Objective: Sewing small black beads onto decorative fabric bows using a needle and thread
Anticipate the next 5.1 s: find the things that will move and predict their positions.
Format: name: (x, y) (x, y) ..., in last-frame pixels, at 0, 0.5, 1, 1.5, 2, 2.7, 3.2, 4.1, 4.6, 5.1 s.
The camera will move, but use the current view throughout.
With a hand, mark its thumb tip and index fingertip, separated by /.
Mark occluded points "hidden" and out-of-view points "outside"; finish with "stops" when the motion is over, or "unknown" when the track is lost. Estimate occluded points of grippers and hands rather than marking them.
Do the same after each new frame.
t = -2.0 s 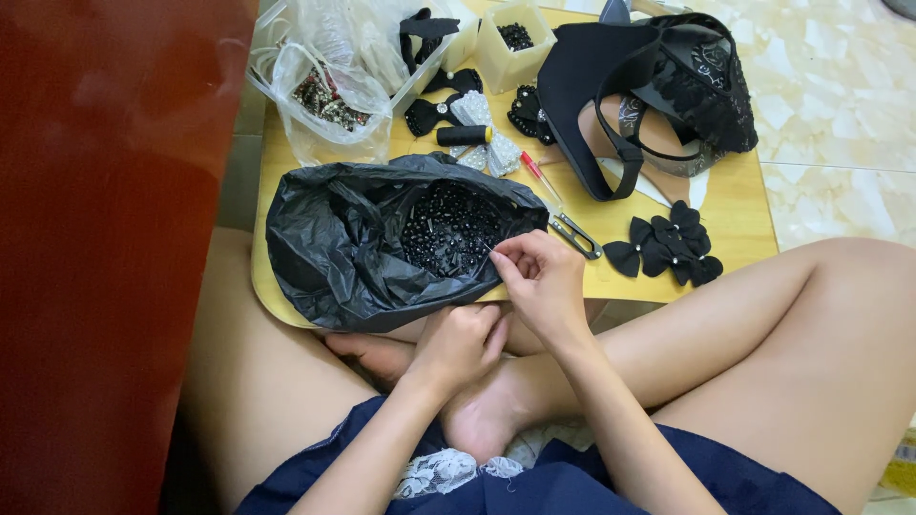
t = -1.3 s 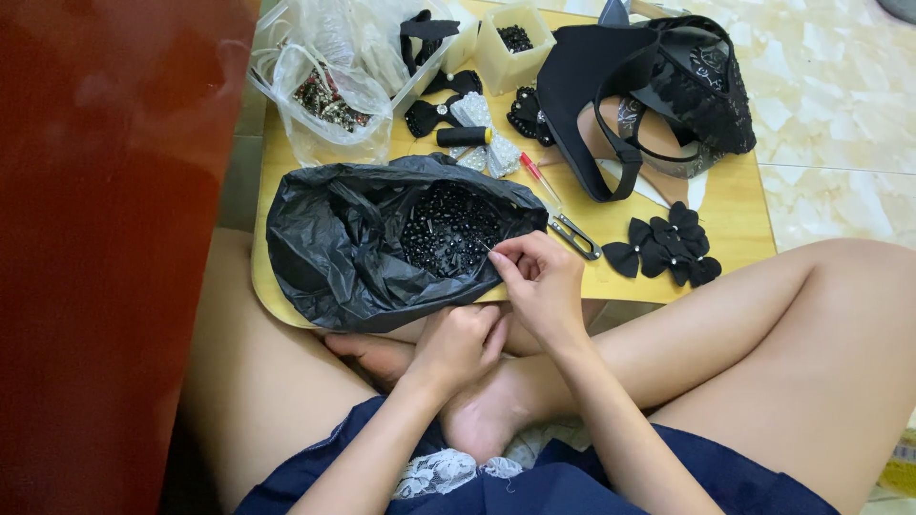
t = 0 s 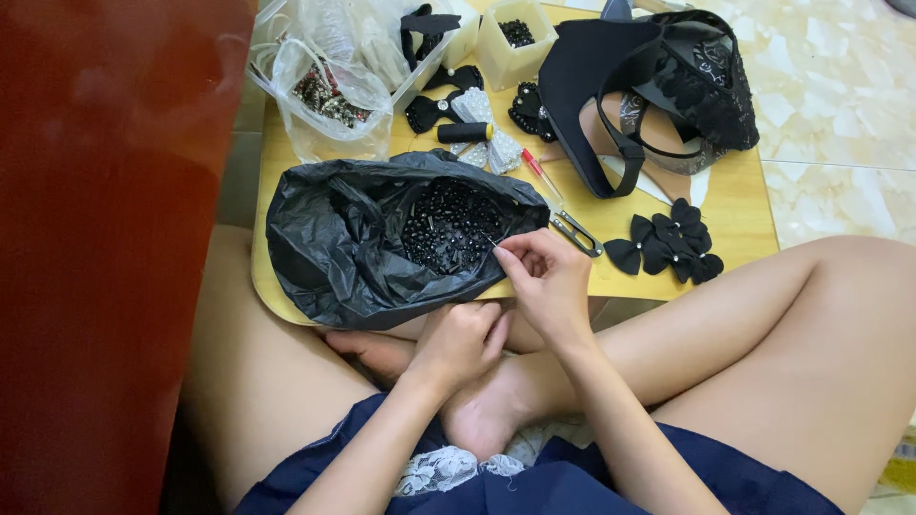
thin sewing needle: (491, 240) (495, 249) (489, 251) (486, 247) (484, 242) (484, 243) (486, 243) (495, 237) (473, 254) (470, 253)
right hand: (500, 251)/(498, 246) (503, 257)/(499, 253) (498, 255)/(494, 250) (502, 256)/(503, 223) (494, 252)/(489, 245) (495, 253)/(488, 245) (498, 254)/(491, 245) (507, 249)/(499, 242) (481, 261)/(476, 255) (479, 261)/(474, 255)

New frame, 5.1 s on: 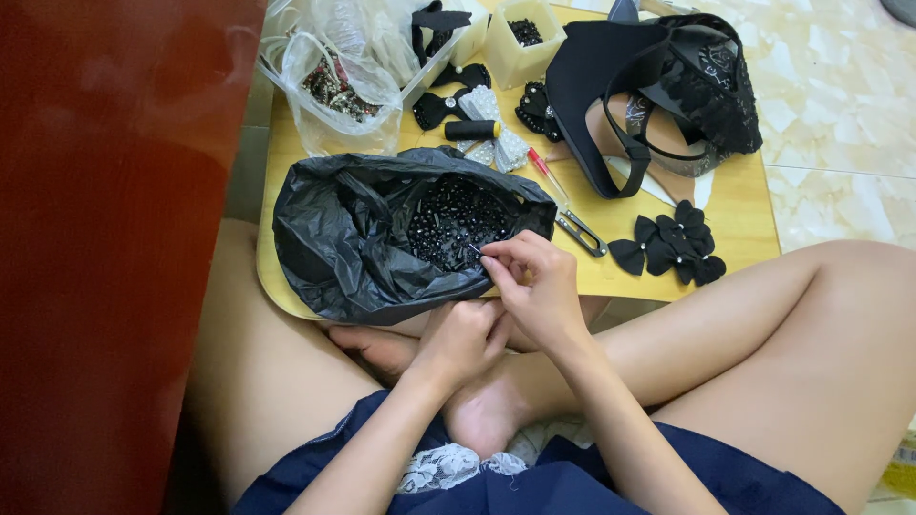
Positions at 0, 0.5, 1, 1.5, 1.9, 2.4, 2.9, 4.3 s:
thin sewing needle: (475, 249) (477, 250) (475, 250) (520, 239) hidden hidden hidden (568, 242)
black fabric bow with pearl center: hidden hidden hidden hidden (514, 363) (514, 363) (488, 346) (562, 265)
left hand: (512, 317)/(499, 324) (511, 316)/(497, 323) (508, 319)/(497, 327) (522, 307)/(521, 310) (525, 246)/(532, 237) (557, 270)/(560, 286) (515, 293)/(527, 301) (550, 251)/(545, 216)
right hand: (484, 258)/(479, 251) (487, 259)/(480, 253) (482, 256)/(477, 248) (523, 244)/(519, 227) (519, 252)/(512, 230) (560, 239)/(554, 233) (678, 198)/(661, 205) (575, 254)/(566, 252)

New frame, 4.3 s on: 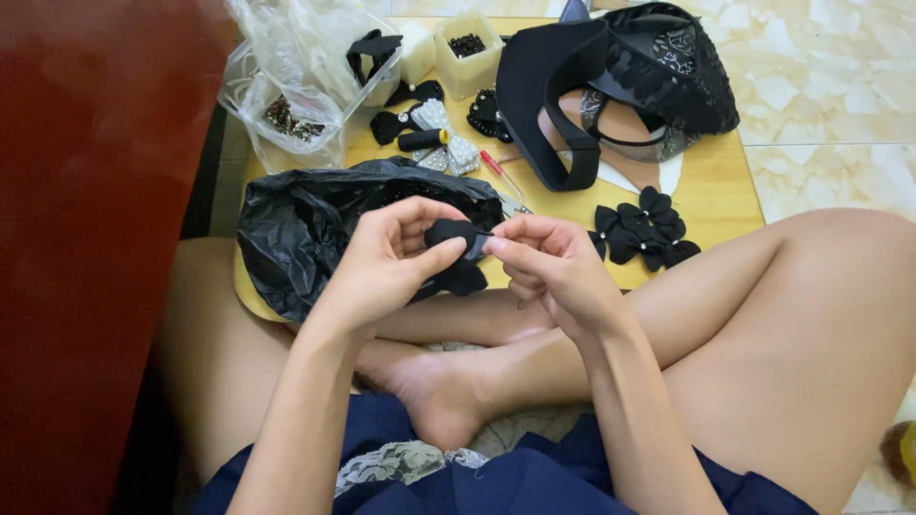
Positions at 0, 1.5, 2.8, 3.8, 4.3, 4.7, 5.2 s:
thin sewing needle: (485, 235) hidden hidden hidden hidden hidden (452, 250)
black fabric bow with pearl center: (457, 253) (480, 236) (485, 245) (399, 220) (391, 223) (423, 227) (446, 226)
left hand: (468, 244)/(466, 212) (455, 239)/(462, 231) (473, 256)/(464, 240) (385, 233)/(369, 221) (375, 234)/(360, 223) (409, 240)/(392, 225) (429, 238)/(416, 220)
right hand: (493, 245)/(485, 245) (487, 251)/(487, 242) (498, 245)/(505, 233) (584, 214)/(583, 226) (607, 191)/(618, 203) (497, 253)/(498, 244) (466, 274)/(450, 274)

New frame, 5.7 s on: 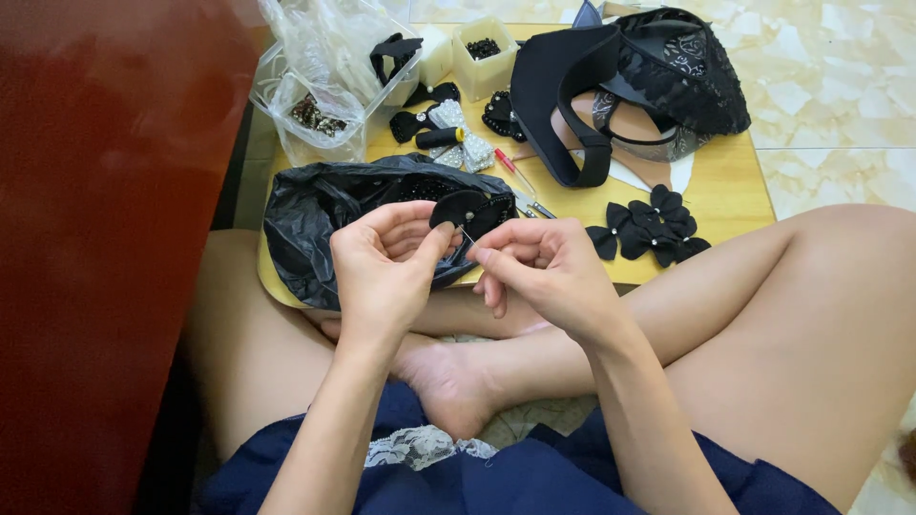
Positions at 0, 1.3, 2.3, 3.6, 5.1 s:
black fabric bow with pearl center: (469, 215) (471, 215) (472, 217) (476, 225) (483, 232)
left hand: (449, 228)/(439, 207) (448, 226)/(440, 205) (449, 228)/(442, 207) (453, 232)/(458, 214) (462, 249)/(473, 231)

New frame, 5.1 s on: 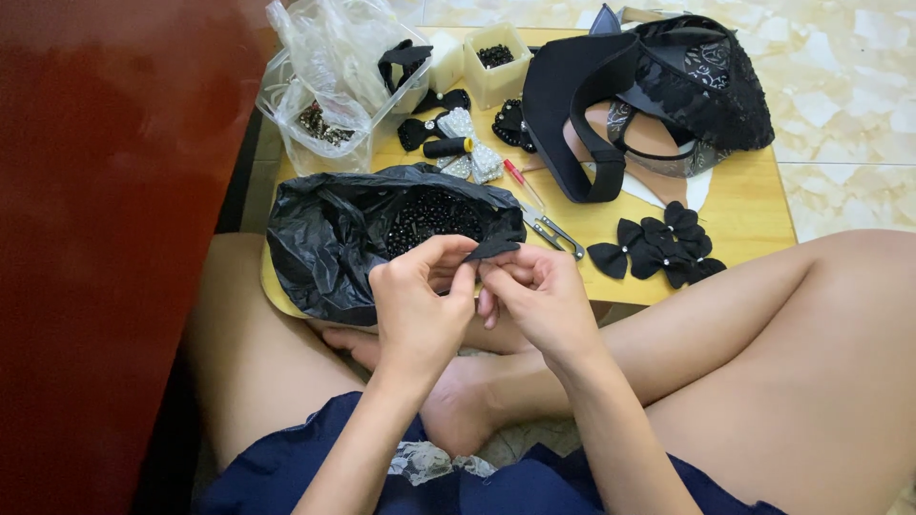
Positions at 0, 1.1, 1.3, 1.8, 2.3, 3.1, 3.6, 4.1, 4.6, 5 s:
black fabric bow with pearl center: (491, 250) (522, 325) (466, 295) (445, 237) (491, 233) (442, 233) (460, 244) (457, 238) (447, 235) (447, 225)
left hand: (469, 267)/(480, 250) (491, 316)/(514, 312) (437, 300)/(444, 281) (430, 257)/(424, 251) (476, 255)/(474, 257) (455, 252)/(465, 258) (473, 272)/(479, 272) (470, 267)/(476, 267) (469, 256)/(476, 262) (452, 246)/(467, 252)
right hand: (475, 273)/(464, 269) (614, 205)/(612, 221) (663, 192)/(646, 206) (593, 191)/(571, 216) (508, 231)/(505, 242) (563, 229)/(548, 232) (580, 209)/(565, 212) (520, 227)/(510, 226) (513, 237)/(510, 230) (540, 226)/(536, 222)

